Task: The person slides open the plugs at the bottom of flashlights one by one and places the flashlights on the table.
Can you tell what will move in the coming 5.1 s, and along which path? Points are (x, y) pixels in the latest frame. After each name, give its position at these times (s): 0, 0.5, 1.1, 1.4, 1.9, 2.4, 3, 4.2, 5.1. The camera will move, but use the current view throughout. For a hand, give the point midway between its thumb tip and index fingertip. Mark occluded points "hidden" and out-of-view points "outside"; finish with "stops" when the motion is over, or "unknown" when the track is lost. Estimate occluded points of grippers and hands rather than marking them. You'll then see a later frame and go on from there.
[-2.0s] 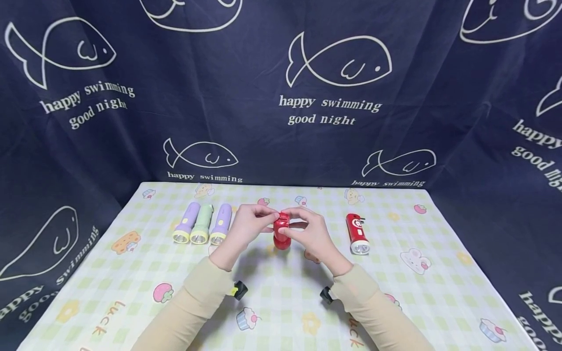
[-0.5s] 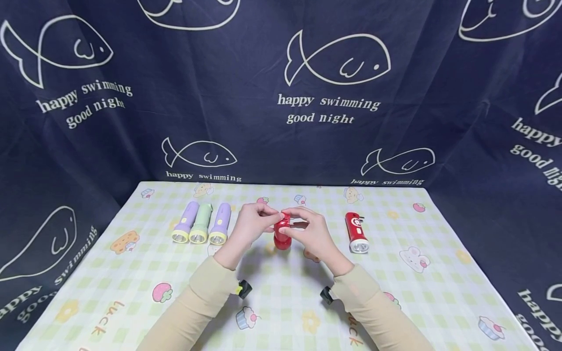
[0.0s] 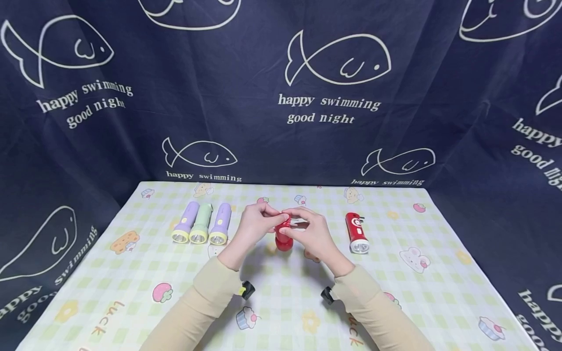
solid red flashlight: (284, 233) (287, 232) (290, 230) (292, 228) (293, 229) (293, 230) (292, 222) (297, 218) (306, 210)
left hand: (289, 217) (290, 216) (291, 209) (294, 211) (296, 214) (296, 214) (292, 206) (297, 205) (305, 220)
right hand: (287, 222) (290, 221) (297, 212) (301, 208) (303, 208) (302, 208) (301, 213) (306, 213) (316, 206)

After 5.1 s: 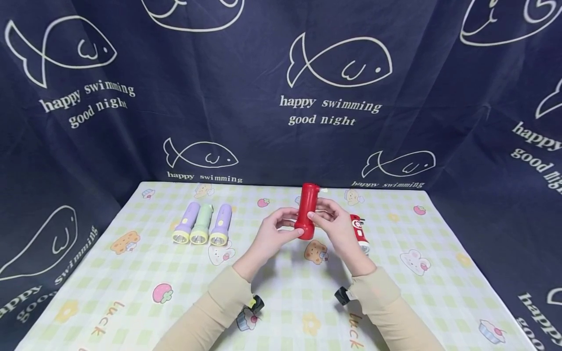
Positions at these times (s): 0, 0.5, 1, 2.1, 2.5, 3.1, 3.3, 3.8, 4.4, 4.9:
solid red flashlight: (307, 212) (310, 215) (316, 211) (329, 217) (330, 222) (330, 228) stops
left hand: (306, 221) (310, 223) (318, 220) (333, 225) (334, 229) (335, 235) (336, 236) (336, 238) (335, 237) (325, 232)
right hand: (316, 207) (320, 210) (327, 214) (340, 223) (341, 226) (342, 232) (343, 233) (343, 235) (342, 235) (338, 229)

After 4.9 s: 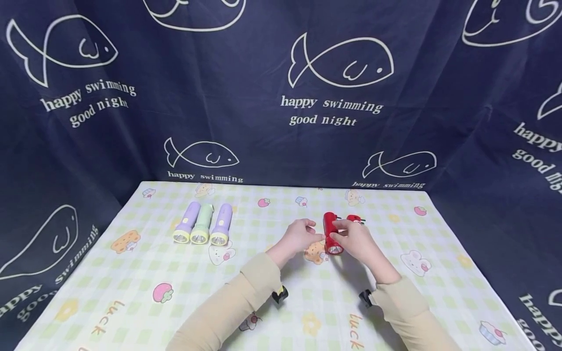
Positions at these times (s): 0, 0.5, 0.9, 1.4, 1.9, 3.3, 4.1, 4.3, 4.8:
purple flashlight with yellow rim: (222, 223) (222, 223) (222, 223) (222, 223) (222, 223) (224, 224) (225, 223) (227, 222) (235, 221)
left hand: (326, 232) (313, 219) (286, 209) (253, 201) (232, 203) (227, 220) (228, 220) (232, 218) (238, 211)
right hand: (338, 230) (320, 216) (304, 210) (285, 210) (266, 212) (236, 235) (233, 237) (236, 235) (242, 229)

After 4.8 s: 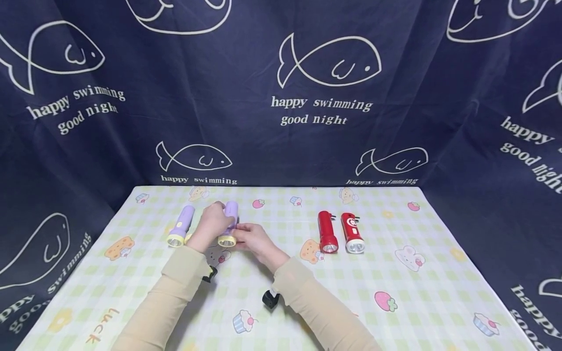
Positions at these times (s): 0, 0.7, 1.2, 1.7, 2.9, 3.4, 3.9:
purple flashlight with yellow rim: (229, 223) (236, 224) (242, 225) (247, 226) (252, 227) (255, 229) (258, 227)
left hand: (231, 213) (238, 213) (243, 213) (249, 213) (255, 214) (258, 217) (261, 215)
right hand: (236, 231) (243, 228) (249, 229) (254, 231) (261, 224) (263, 224) (266, 222)

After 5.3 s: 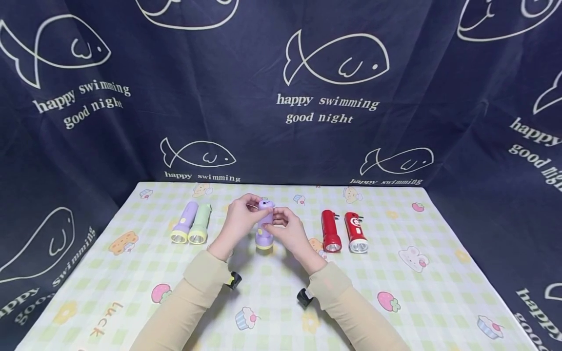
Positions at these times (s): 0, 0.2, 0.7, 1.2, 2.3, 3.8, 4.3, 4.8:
purple flashlight with yellow rim: (264, 226) (265, 225) (269, 228) (272, 229) (276, 229) (278, 229) stops
left hand: (272, 206) (271, 206) (274, 207) (278, 209) (280, 210) stops
right hand: (272, 219) (274, 217) (277, 214) (279, 213) (282, 215) (284, 218) stops

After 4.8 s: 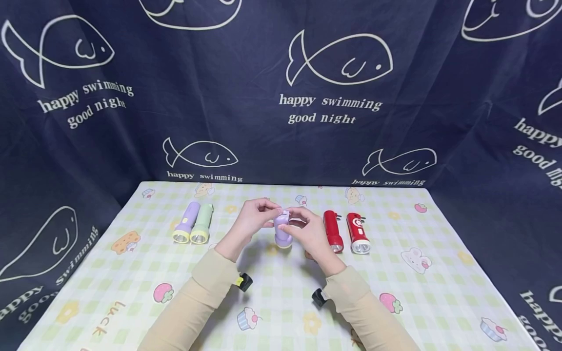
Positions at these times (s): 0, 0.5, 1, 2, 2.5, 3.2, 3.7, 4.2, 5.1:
purple flashlight with yellow rim: (283, 230) (282, 231) (283, 231) (288, 228) (288, 229) (287, 226) (287, 222) (288, 222) (290, 217)
right hand: (288, 219) (286, 220) (287, 218) (297, 210) (298, 211) (299, 212) (295, 219) (296, 220) (299, 215)

